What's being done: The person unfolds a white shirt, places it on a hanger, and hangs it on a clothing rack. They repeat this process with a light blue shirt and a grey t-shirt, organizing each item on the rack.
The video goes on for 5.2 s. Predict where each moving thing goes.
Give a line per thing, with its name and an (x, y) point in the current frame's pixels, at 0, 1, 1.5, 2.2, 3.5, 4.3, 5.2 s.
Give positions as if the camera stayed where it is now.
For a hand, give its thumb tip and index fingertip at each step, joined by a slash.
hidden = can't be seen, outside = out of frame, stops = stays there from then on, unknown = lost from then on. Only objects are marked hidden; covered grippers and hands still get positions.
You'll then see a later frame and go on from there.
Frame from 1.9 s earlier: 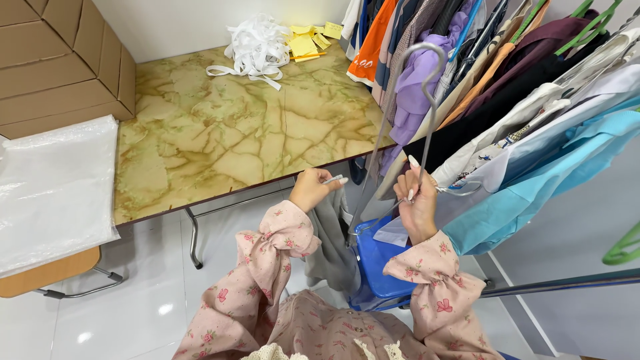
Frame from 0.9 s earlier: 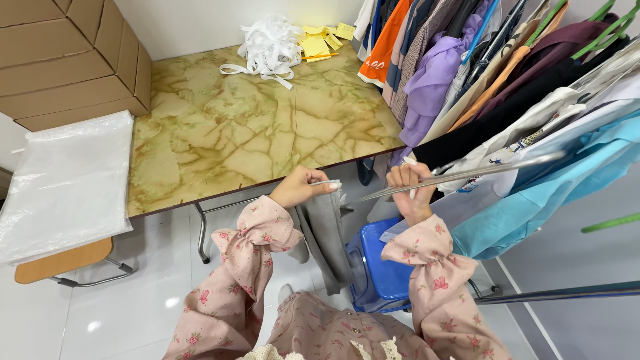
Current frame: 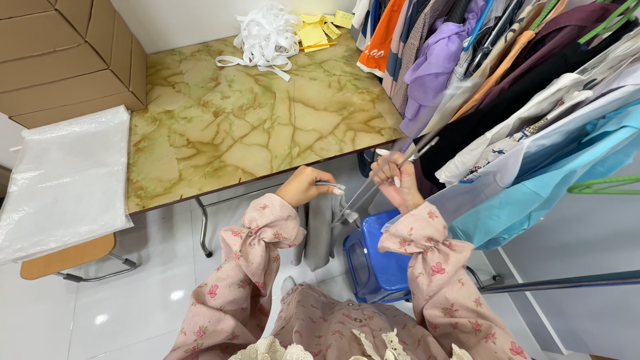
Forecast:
grey t-shirt: (321, 228) (332, 226) (329, 224) (330, 215) (333, 207) (333, 210) (331, 219)
silver metal hanger: (390, 175) (415, 130) (420, 130) (371, 160) (389, 174) (392, 173) (347, 170)
left hand: (341, 190)/(338, 189) (346, 176)/(342, 179) (346, 184)/(342, 185) (335, 158)/(335, 159) (273, 165)/(269, 171) (274, 166)/(271, 169) (284, 184)/(277, 181)
right hand: (384, 155)/(400, 179) (419, 150)/(421, 181) (403, 145)/(414, 174) (373, 167)/(382, 191) (392, 162)/(400, 181) (393, 160)/(402, 179) (335, 168)/(344, 175)

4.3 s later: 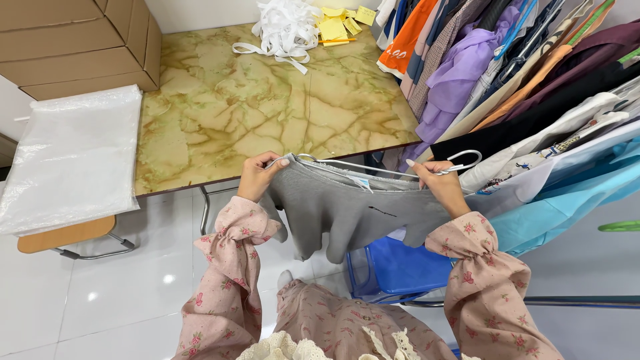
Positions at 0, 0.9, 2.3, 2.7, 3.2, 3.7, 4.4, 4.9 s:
grey t-shirt: (345, 210) (342, 219) (246, 203) (260, 211) (307, 238) (413, 298) outside outside
silver metal hanger: (408, 177) (363, 170) (266, 149) (290, 158) (353, 184) (472, 260) (608, 329) outside
empty green plastic hanger: (621, 226) (621, 226) (621, 226) (621, 226) (621, 226) (621, 226) (621, 226) outside
left hand: (288, 160)/(285, 164) (297, 179)/(289, 175) (202, 164)/(195, 159) (236, 160)/(230, 155) (298, 170)/(295, 161) (424, 200)/(418, 209) (538, 214)/(535, 206) outside
right hand: (410, 164)/(418, 185) (352, 168)/(360, 176) (316, 173)/(317, 175) (330, 191)/(333, 193) (390, 244)/(388, 241) (532, 326)/(530, 334) outside outside

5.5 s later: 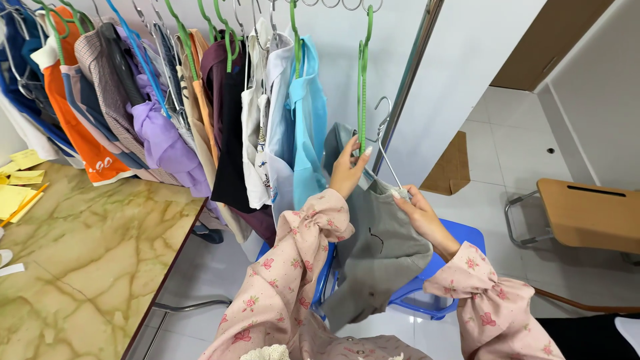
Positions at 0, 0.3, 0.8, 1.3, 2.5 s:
grey t-shirt: (375, 240) (379, 235) (382, 243) (390, 273) (336, 151)
silver metal hanger: (380, 147) (385, 141) (377, 147) (371, 178) (342, 54)
left hand: (371, 150)/(358, 136) (365, 140)/(361, 136) (359, 135)/(354, 132) (355, 141)/(362, 143) (315, 129)/(313, 116)
right hand: (395, 196)/(393, 192) (399, 196)/(397, 193) (402, 205)/(398, 202) (414, 232)/(408, 231) (340, 108)/(343, 105)

